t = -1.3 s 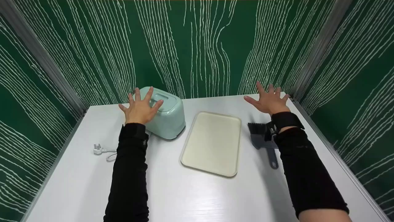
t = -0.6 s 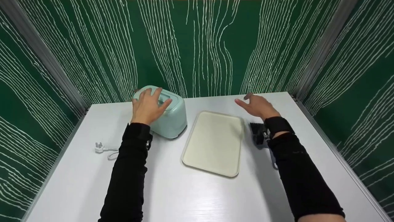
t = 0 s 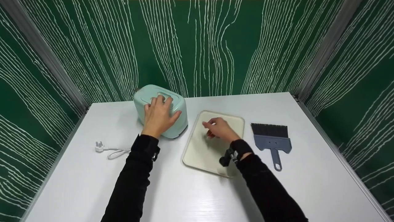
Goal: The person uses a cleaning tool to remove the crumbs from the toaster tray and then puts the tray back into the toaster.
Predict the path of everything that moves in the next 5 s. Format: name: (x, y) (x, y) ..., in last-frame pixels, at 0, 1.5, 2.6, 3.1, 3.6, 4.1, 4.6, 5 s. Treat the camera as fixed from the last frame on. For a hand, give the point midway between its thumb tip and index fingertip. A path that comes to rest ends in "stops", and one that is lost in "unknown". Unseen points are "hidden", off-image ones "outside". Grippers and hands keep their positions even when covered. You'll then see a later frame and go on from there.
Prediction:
right hand: (213, 124) (187, 133) stops

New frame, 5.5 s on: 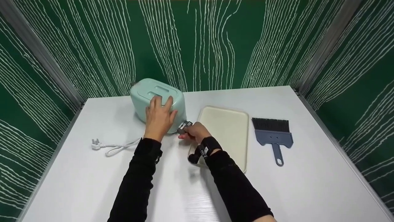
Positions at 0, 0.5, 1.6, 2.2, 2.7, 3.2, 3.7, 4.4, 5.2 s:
metal toaster crumb tray: (184, 126) (184, 127) (185, 127) (185, 128) (186, 128) (188, 129) (188, 130) (189, 131) (192, 132)
cream rectangular plastic tray: (219, 138) (220, 137) (222, 138) (224, 138) (230, 137) (234, 136) stops
right hand: (192, 131) (194, 131) (196, 132) (199, 132) (203, 133) (204, 132) (203, 133) (205, 136) (208, 139)

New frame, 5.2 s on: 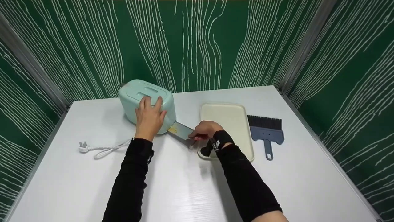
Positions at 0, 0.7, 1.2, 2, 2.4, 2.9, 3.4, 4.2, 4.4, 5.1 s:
metal toaster crumb tray: (182, 131) (185, 132) (187, 133) (195, 131) (200, 129) (204, 127) (206, 124) (208, 117) (207, 117) (205, 117)
left hand: (172, 103) (171, 103) (171, 103) (171, 103) (171, 103) (171, 103) (175, 106) (206, 118) (211, 120) (215, 123)
right hand: (198, 137) (202, 139) (205, 141) (212, 138) (217, 136) (221, 134) (220, 132) (218, 128) stops

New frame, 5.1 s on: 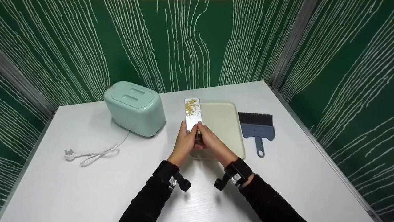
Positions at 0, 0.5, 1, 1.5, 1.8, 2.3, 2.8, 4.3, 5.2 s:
metal toaster crumb tray: (193, 117) (195, 119) (195, 124) (197, 126) (200, 128) (200, 130) (204, 131) (193, 144) (195, 143)
blue-gray hand brush: (257, 128) (257, 128) (257, 128) (257, 128) (257, 128) (258, 128) (260, 128) (217, 125) (219, 126)
left hand: (204, 122) (205, 125) (204, 129) (204, 133) (207, 134) stops
right hand: (205, 129) (208, 126) (226, 130) (261, 135) (269, 141) (274, 142) (274, 140) (236, 135) (237, 135)

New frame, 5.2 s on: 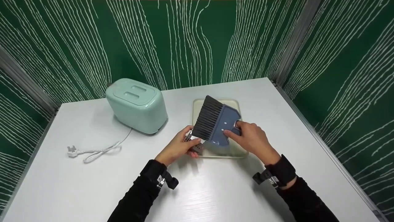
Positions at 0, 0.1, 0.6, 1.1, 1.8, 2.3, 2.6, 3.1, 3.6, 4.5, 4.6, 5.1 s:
metal toaster crumb tray: (196, 141) (196, 140) (199, 134) (201, 132) (201, 131) (201, 131) (201, 132) (201, 132) (201, 132) (197, 136) (195, 139) (190, 139)
blue-gray hand brush: (221, 123) (222, 123) (225, 118) (229, 115) (234, 113) (237, 109) (232, 110) (235, 110) (237, 114) (225, 118) (222, 121) (217, 127)
right hand: (240, 133) (240, 133) (243, 128) (247, 126) (253, 124) (255, 120) (250, 122) (252, 121) (255, 124) (245, 130) (242, 132) (237, 137)

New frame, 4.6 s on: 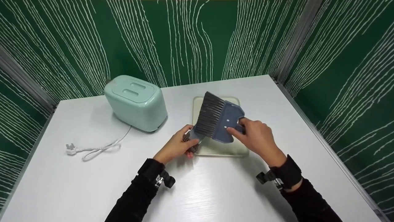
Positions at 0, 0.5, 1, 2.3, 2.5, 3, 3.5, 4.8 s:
metal toaster crumb tray: (195, 137) (190, 137) (193, 134) (201, 129) stops
blue-gray hand brush: (222, 119) (217, 125) (221, 126) (237, 110) (235, 107) (231, 110) (234, 113) (239, 115)
right hand: (243, 130) (238, 135) (242, 136) (257, 121) (255, 119) (251, 121) (256, 122) (257, 126)

